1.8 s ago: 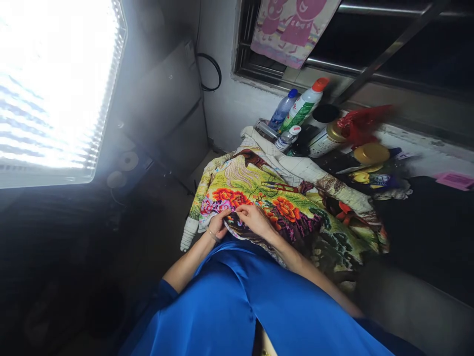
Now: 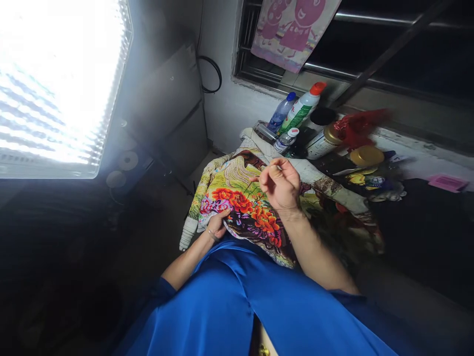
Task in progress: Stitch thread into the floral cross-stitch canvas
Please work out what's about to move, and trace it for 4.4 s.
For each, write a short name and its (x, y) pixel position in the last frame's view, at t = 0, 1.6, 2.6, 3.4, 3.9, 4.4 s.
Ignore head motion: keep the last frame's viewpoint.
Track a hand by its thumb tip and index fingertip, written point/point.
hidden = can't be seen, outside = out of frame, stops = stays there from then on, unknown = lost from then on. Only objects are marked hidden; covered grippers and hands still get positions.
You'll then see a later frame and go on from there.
sewing needle with thread: (258, 179) (234, 210) (236, 196) (234, 208) stops
right hand: (267, 166)/(265, 168) (237, 211)/(234, 213) (242, 182)/(240, 186) (238, 210)/(232, 214) stops

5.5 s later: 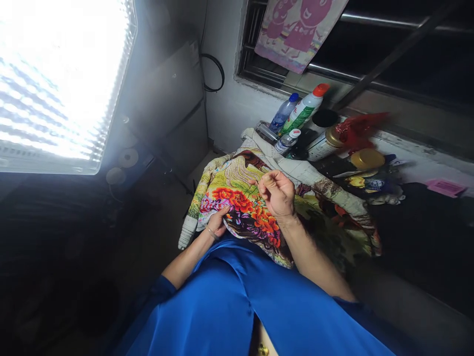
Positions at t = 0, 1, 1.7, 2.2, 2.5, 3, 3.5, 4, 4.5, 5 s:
sewing needle with thread: (258, 183) (259, 183) (235, 209) (234, 209) (234, 208) (233, 206) (233, 206) (233, 206) (236, 208) (240, 212)
right hand: (262, 175)/(263, 182) (259, 184)/(259, 185) (239, 210)/(232, 214) (238, 210)/(230, 212) (237, 207)/(233, 212) (229, 204)/(235, 203) (230, 204)/(235, 204) (233, 203)/(235, 203) (235, 211)/(229, 210) (245, 212)/(245, 215)

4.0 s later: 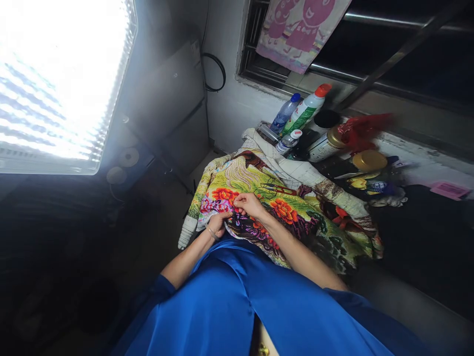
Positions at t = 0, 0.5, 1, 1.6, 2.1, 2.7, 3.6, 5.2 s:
sewing needle with thread: (233, 207) (236, 209) (240, 213) (235, 210) (235, 210) (234, 211) (234, 210) (231, 217)
right hand: (233, 204)/(235, 204) (235, 212)/(230, 211) (245, 213)/(245, 216) (239, 211)/(234, 215) (239, 212)/(232, 216) (239, 211)/(230, 213) (238, 212)/(231, 213) (230, 216)/(233, 219)

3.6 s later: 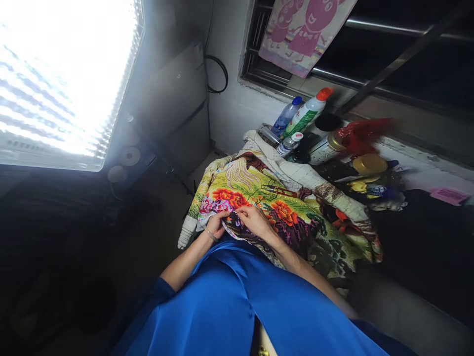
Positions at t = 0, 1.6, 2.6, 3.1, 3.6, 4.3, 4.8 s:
sewing needle with thread: (234, 211) (231, 217) (235, 213) (236, 211) (235, 212) (242, 204) (249, 197)
right hand: (238, 212)/(231, 214) (231, 216)/(233, 219) (237, 213)/(232, 214) (237, 213)/(231, 214) (236, 213)/(234, 216) (231, 205)/(227, 205) (247, 201)/(248, 202)

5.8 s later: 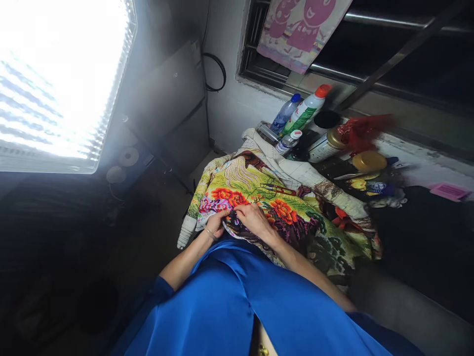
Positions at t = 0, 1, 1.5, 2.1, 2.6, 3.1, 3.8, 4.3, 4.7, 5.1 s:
right hand: (237, 210)/(231, 212) (234, 210)/(230, 210) (232, 195)/(229, 198) (237, 206)/(236, 207) (238, 211)/(230, 212) stops

